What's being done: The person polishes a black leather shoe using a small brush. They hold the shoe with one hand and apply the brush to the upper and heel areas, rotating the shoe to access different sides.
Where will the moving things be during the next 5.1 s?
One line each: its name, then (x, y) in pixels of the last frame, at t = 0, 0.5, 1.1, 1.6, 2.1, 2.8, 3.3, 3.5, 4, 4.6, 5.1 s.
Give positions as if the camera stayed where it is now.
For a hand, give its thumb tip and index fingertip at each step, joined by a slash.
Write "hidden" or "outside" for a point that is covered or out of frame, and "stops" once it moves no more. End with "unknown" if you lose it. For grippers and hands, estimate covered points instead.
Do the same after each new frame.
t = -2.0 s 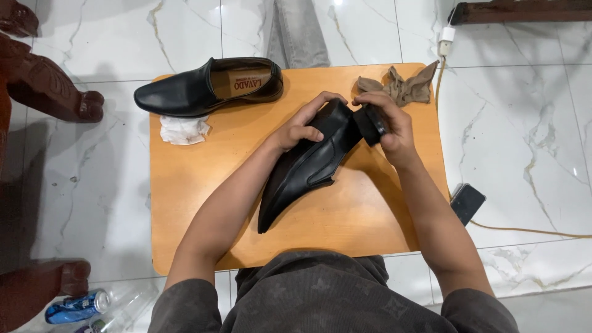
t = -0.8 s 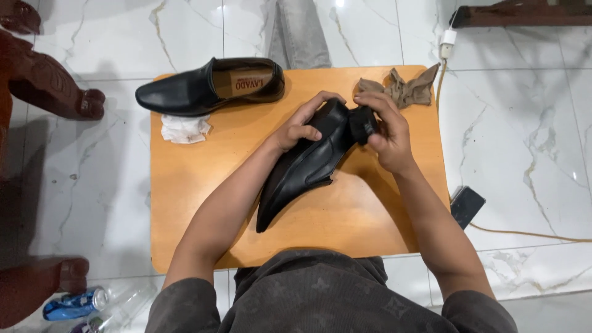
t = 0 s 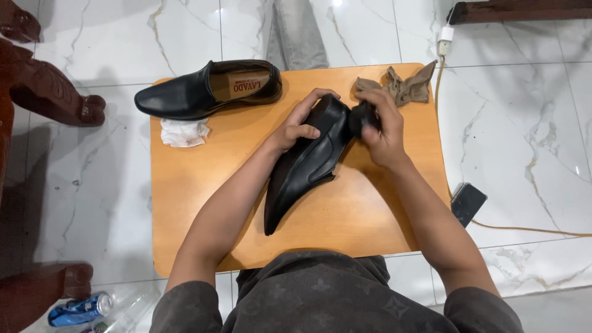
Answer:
small black shoe brush: (363, 120) (364, 124) (365, 121) (361, 114) (357, 128) (353, 133) (362, 112) (353, 129) (364, 110) (362, 114) (359, 123)
left hand: (319, 134)/(337, 96) (315, 129)/(335, 91) (312, 129)/(334, 89) (314, 131)/(331, 91) (323, 133)/(336, 94) (328, 131)/(337, 95) (331, 134)/(339, 95) (332, 135)/(344, 99) (331, 142)/(345, 105) (323, 129)/(335, 91) (321, 125)/(330, 88)
right hand: (365, 134)/(356, 95) (371, 141)/(377, 102) (368, 135)/(382, 129) (369, 115)/(379, 122) (339, 157)/(374, 136) (327, 159)/(367, 141) (347, 128)/(375, 115) (328, 160)/(361, 131) (357, 119)/(373, 108) (354, 129)/(376, 120) (337, 146)/(370, 128)

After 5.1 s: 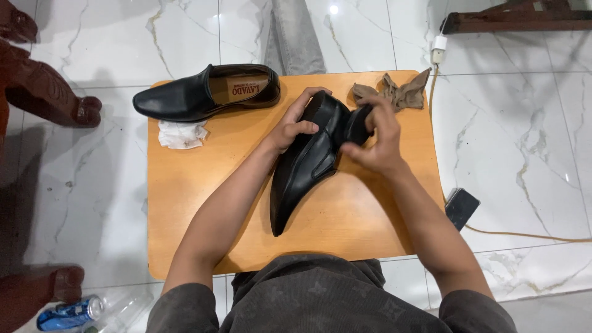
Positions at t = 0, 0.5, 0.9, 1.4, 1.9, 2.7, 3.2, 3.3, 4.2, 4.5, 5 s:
black leather loafer: (305, 159) (306, 160) (306, 159) (305, 160) (306, 163) (304, 166) (305, 164) (305, 164) (304, 159) (297, 160) (292, 161)
small black shoe brush: (357, 126) (351, 130) (357, 117) (352, 132) (359, 116) (359, 124) (359, 123) (361, 119) (364, 116) (361, 121) (359, 121)
left hand: (319, 127)/(328, 91) (317, 125)/(325, 91) (317, 126)/(326, 91) (319, 129)/(330, 93) (324, 135)/(334, 99) (328, 141)/(339, 106) (325, 136)/(335, 102) (324, 136)/(336, 103) (313, 123)/(318, 98) (306, 123)/(321, 102) (317, 125)/(338, 97)
right hand: (336, 148)/(367, 132) (332, 150)/(366, 134) (347, 129)/(370, 122) (333, 154)/(362, 136) (346, 134)/(370, 120) (344, 144)/(364, 119) (344, 142)/(365, 121) (348, 133)/(368, 122) (397, 105)/(363, 121) (390, 97)/(355, 125) (390, 104)/(348, 122)

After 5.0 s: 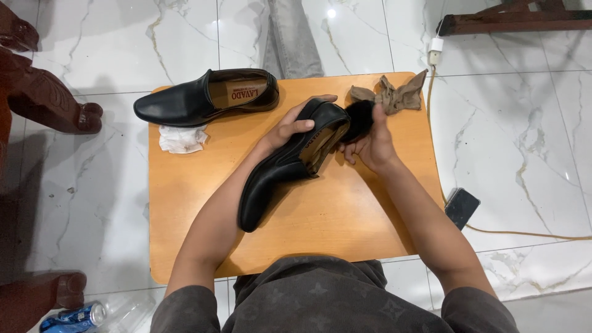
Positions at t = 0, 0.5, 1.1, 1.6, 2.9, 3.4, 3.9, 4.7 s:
small black shoe brush: (357, 121) (353, 124) (352, 116) (338, 138) (332, 154) (340, 135) (338, 139) (330, 155)
left hand: (315, 126)/(335, 98) (315, 125)/(330, 97) (313, 120)/(330, 93) (306, 112)/(323, 88) (310, 116)/(325, 90) (308, 118)/(327, 93) (309, 114)/(326, 89) (308, 109)/(324, 85)
right hand: (387, 104)/(346, 123) (378, 107)/(345, 125) (364, 114)/(347, 126) (340, 135)/(338, 144) (330, 158)/(340, 174) (339, 138)/(347, 161) (338, 142)/(346, 161) (329, 162)/(337, 176)

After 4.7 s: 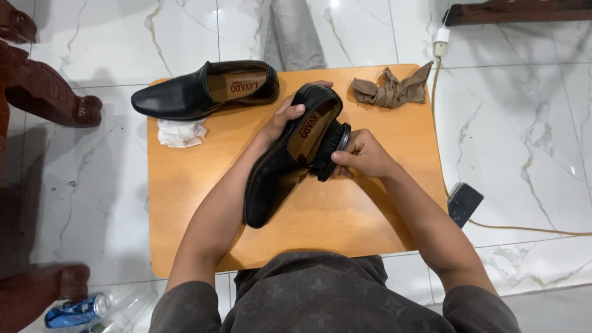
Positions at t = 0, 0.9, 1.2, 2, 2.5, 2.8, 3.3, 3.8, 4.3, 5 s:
small black shoe brush: (332, 151) (325, 156) (320, 160) (321, 165) (321, 165) (322, 166) (330, 150) (336, 139) (338, 143) (337, 137)
left hand: (309, 104)/(326, 79) (307, 110)/(323, 80) stops
right hand: (331, 158)/(339, 173) (326, 163)/(336, 179) (322, 171)/(326, 182) (322, 179)/(330, 186) (323, 177)/(330, 183) (325, 177)/(330, 185) (329, 157)/(332, 170) (338, 143)/(341, 159) (341, 145)/(348, 163) (340, 138)/(345, 159)

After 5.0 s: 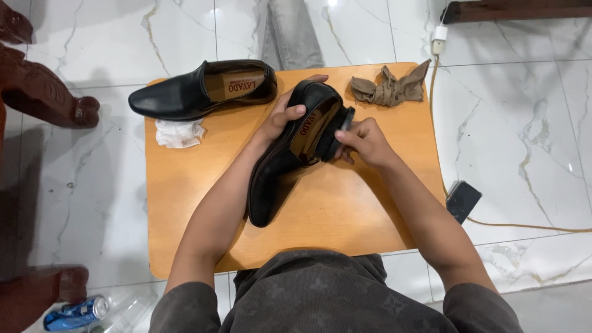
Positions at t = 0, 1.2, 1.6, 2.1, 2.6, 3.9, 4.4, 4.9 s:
black leather loafer: (291, 151) (292, 150) (294, 152) (296, 154) (302, 164) (312, 169) stops
small black shoe brush: (336, 134) (340, 114) (345, 107) (355, 99) (362, 106) (345, 133) (348, 130) (348, 136)
left hand: (308, 110)/(324, 82) (311, 100)/(325, 86) (313, 103)/(326, 83) (316, 111)/(329, 82) (332, 124)/(340, 95) (332, 127)/(336, 93) (329, 121)/(333, 92) (331, 122)/(332, 92)
right hand: (340, 135)/(345, 156) (346, 125)/(350, 139) (349, 114)/(344, 124) (346, 118)/(360, 81) (372, 124)/(362, 85) (337, 148)/(338, 106) (347, 130)/(349, 114) (344, 139)/(346, 120)

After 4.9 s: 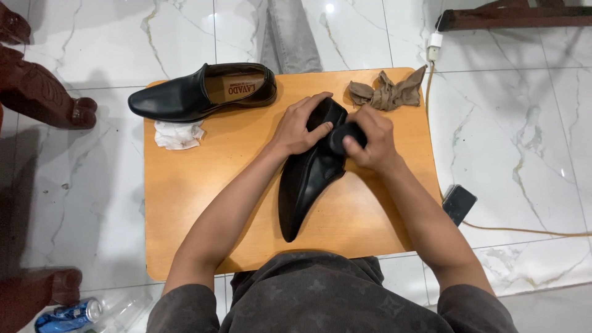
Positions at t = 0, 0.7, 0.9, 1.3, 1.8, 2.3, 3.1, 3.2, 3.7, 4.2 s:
black leather loafer: (311, 167) (313, 167) (307, 167) (307, 167) (309, 166) (311, 165) (312, 158) (311, 158) (309, 155) (309, 153)
small black shoe brush: (347, 138) (353, 128) (337, 150) (334, 155) (342, 142) (344, 139) (340, 137) (333, 150) (328, 153) (333, 149)
left hand: (330, 124)/(331, 94) (330, 125)/(330, 95) (333, 129)/(333, 98) (333, 129)/(332, 97) (332, 126)/(331, 95) (331, 123)/(328, 93) (329, 114)/(321, 85) (329, 115)/(322, 86) (326, 109)/(317, 82) (323, 105)/(313, 81)
right hand: (343, 140)/(346, 122) (348, 126)/(354, 111) (329, 154)/(336, 130) (325, 159)/(333, 136) (336, 144)/(344, 125) (338, 142)/(346, 122) (337, 140)/(348, 126) (325, 156)/(335, 136) stops

